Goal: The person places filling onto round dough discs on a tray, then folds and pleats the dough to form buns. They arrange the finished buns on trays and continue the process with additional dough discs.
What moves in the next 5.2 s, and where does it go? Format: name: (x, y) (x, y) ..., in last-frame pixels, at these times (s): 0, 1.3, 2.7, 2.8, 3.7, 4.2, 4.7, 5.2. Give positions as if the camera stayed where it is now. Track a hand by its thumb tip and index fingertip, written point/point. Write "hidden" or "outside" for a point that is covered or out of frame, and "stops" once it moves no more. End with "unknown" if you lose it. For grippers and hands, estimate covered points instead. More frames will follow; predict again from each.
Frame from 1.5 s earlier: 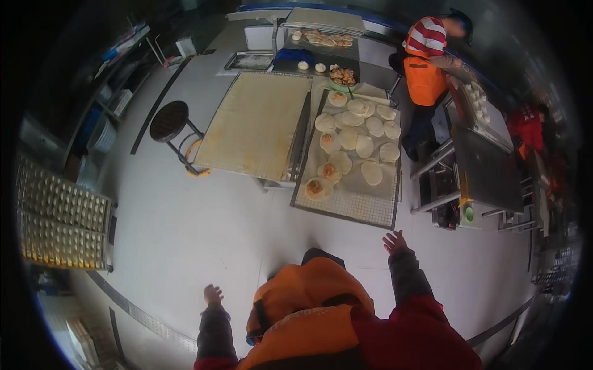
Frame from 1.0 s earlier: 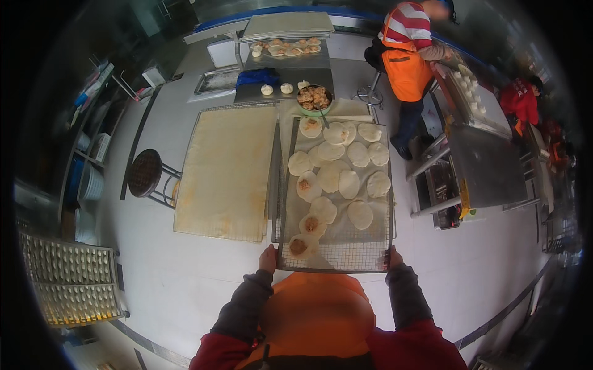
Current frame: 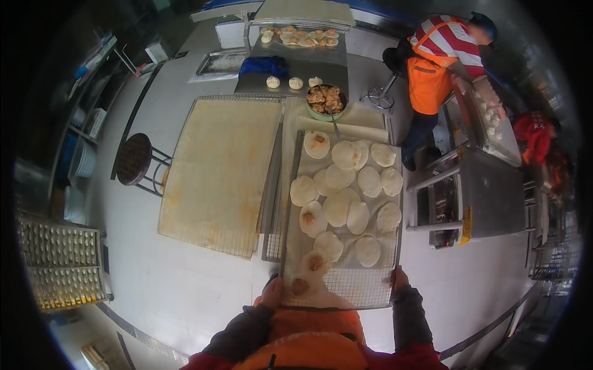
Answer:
wire tray of dough discs: (343, 217) (337, 219) (334, 204) (332, 202) (354, 212) (353, 214) (361, 213) (363, 206)
green bowl of filling: (326, 102) (352, 107) hidden hidden hidden hidden hidden hidden
cloth-lined wire mesh tray: (276, 217) (276, 217) (276, 217) (276, 217) (276, 217) (276, 217) (276, 217) (284, 206)
left hand: (282, 282)/(283, 286) (273, 286)/(277, 289) (263, 277)/(263, 273) (260, 293)/(259, 288) (317, 290)/(321, 284) (309, 284)/(307, 282) (305, 280)/(303, 278) (311, 276)/(310, 278)
right hand: (402, 263)/(390, 272) (364, 118)/(363, 118) (405, 139)/(403, 130) (372, 116)/(374, 107) (390, 118)/(391, 119) (399, 127)/(399, 130) (406, 132)/(404, 131) (411, 124)/(408, 134)

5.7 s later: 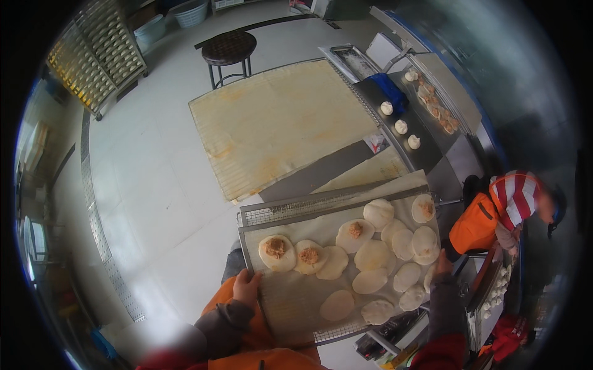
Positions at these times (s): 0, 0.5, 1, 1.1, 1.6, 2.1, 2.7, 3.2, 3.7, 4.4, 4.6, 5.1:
wire tray of dough discs: (350, 266) (331, 219) (287, 136) (286, 132) (296, 123) stops
green bowl of filling: hidden hidden hidden hidden (425, 358) (425, 358) (425, 358) (419, 357) (419, 352) (406, 305) (380, 264) (379, 249)
cloth-lined wire mesh tray: (329, 202) (290, 149) (240, 73) (247, 75) (240, 92) hidden hidden hidden hidden hidden hidden hidden
left hand: (260, 275)/(258, 276) (226, 251)/(226, 251) (187, 160)/(189, 162) (190, 157)/(192, 160) (187, 169)/(187, 169) (186, 162)/(188, 162) (241, 248)/(250, 258) (258, 252)/(266, 257) (320, 319)/(318, 313) (349, 297)/(352, 291) (249, 256)/(254, 255) (184, 114)/(186, 113)
right hand: (442, 251)/(436, 257) (441, 192)/(434, 200) (368, 100)/(371, 116) (359, 97)/(365, 107) (417, 179)/(418, 172) (372, 284)/(376, 285) outside (408, 367)/(400, 368) (408, 361)/(406, 358) (409, 314)/(408, 303) (391, 274)/(388, 264) (361, 251)/(358, 248)

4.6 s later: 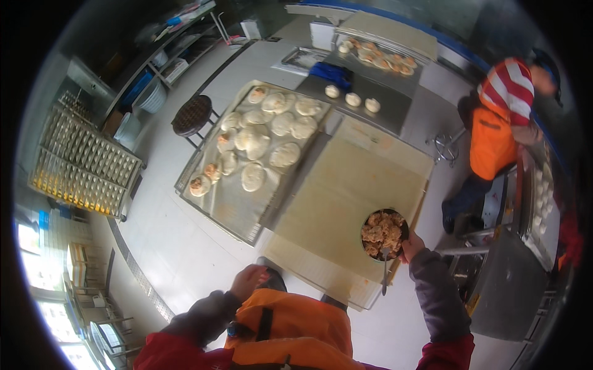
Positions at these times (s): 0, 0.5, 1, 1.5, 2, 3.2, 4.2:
wire tray of dough discs: (252, 153) (252, 153) (266, 156) (268, 156) (272, 160) (265, 164) (308, 176)
green bowl of filling: (384, 235) (365, 223) stops
left hand: (260, 272)/(265, 270) (179, 188)/(180, 186) (220, 176)/(220, 180) (205, 168)/(213, 167) (272, 94)/(276, 93) (288, 102)/(292, 102) (335, 109)/(340, 118)
right hand: (404, 239)/(398, 231) (349, 232)/(354, 229) (319, 209)/(313, 215) (321, 270)/(327, 268) (231, 260)/(234, 262) (218, 253)/(223, 250) (334, 281)/(337, 283)

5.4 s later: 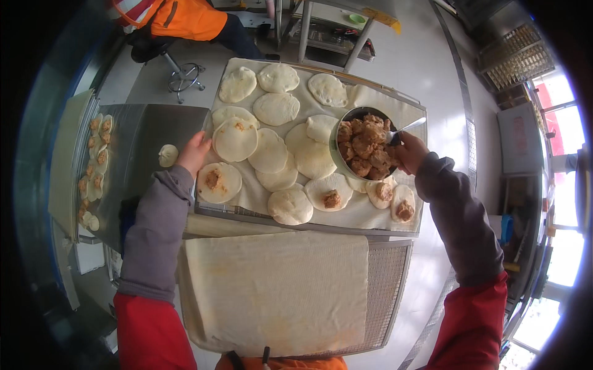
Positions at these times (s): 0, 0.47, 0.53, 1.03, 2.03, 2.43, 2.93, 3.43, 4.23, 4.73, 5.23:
green bowl of filling: (365, 144) (425, 146) (423, 147) (406, 145) stops
blue cloth: (128, 220) (128, 220) (128, 220) (128, 220) (128, 220) (128, 220) (128, 220) (128, 220) (128, 220) (144, 251) (131, 209)
left hand: (208, 138)/(204, 133) (203, 150)/(202, 132) (198, 159)/(199, 141) (182, 315)/(178, 305) (170, 290)/(174, 284) (103, 271)/(106, 271) (100, 258)/(102, 259) (100, 261)/(103, 261) (129, 253)/(119, 230) (127, 250)/(127, 239) (134, 225)/(128, 214)
right hand: (395, 146)/(389, 145) (440, 155)/(441, 155) (440, 154)/(438, 155) (440, 239)/(436, 236) (419, 313)/(423, 308) (272, 332)/(276, 329) (247, 336)/(251, 334) (218, 313)/(222, 310) (227, 323)/(229, 321) (136, 258)/(145, 240) (230, 343)/(240, 347)

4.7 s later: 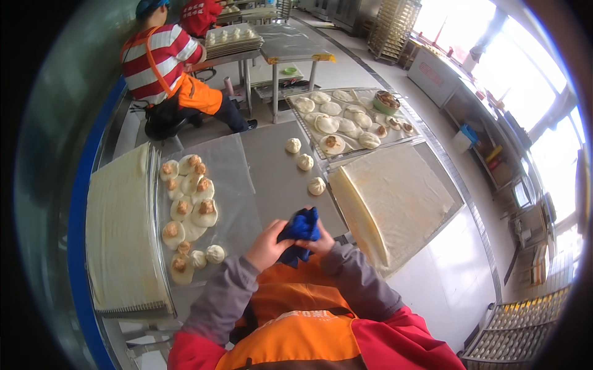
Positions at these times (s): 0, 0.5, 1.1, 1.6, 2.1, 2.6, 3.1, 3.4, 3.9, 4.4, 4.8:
cloth-lined wire mesh tray: (394, 199) (394, 199) (399, 219) (402, 226) (394, 225) (395, 223) (404, 220) (398, 222) (405, 219) (404, 223) (409, 219)
blue cloth: (300, 233) (265, 211) stops
left hand: (288, 236)/(286, 222) (294, 197)/(294, 179) (358, 189)/(353, 181) (367, 202)/(353, 194) (367, 195)/(355, 201) (370, 209)/(359, 200) (362, 206)/(357, 196) (351, 203)/(345, 196) (362, 207)/(358, 198) (365, 208)/(356, 203) (363, 207)/(356, 203)
right hand: (297, 242)/(301, 216) (406, 259)/(412, 256) (413, 281)/(404, 281) (446, 266)/(447, 263) (444, 200)/(446, 201) (458, 194)/(459, 196) (396, 213)/(394, 193) (408, 217)/(410, 197) (438, 255)/(433, 255) (438, 258)/(441, 259) (447, 254)/(447, 254)

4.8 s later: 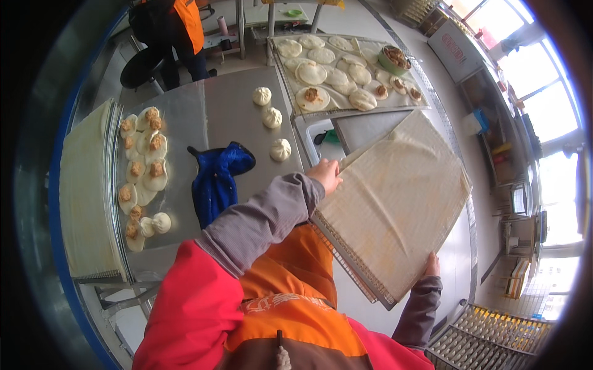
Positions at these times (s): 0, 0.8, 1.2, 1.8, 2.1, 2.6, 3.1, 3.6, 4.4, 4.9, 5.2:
cloth-lined wire mesh tray: (394, 203) (412, 209) (280, 161) (185, 174) (187, 167) (189, 163) (196, 163) (196, 169) (199, 168) (197, 163) (198, 162)
pleated white bun: (280, 150) (280, 150) (280, 150) (280, 150) (280, 150) (280, 150) (280, 150) (285, 166) (273, 170) stops
pleated white bun: (271, 117) (271, 117) (271, 117) (271, 117) (271, 117) (275, 117) (296, 112) (288, 209) (277, 218) stops
pleated white bun: (261, 95) (261, 95) (261, 95) (261, 95) (261, 95) (261, 95) (261, 95) (261, 95) (261, 95) (265, 97) (243, 117)
left hand: (341, 180)/(333, 174) (357, 208)/(345, 207) (188, 254)/(185, 244) (128, 252)/(129, 251) (133, 249)/(133, 245) (138, 246)/(138, 242) (144, 241)/(145, 238) stops
right hand: (428, 255)/(428, 253) (451, 261)/(447, 258) (400, 208)/(400, 202) (256, 173)/(266, 177) (273, 141)/(291, 120) (273, 128)/(282, 109) (286, 116)/(293, 111) (275, 180)/(286, 158) (275, 180)/(273, 153) (268, 104)/(260, 90) (252, 121)/(242, 105)

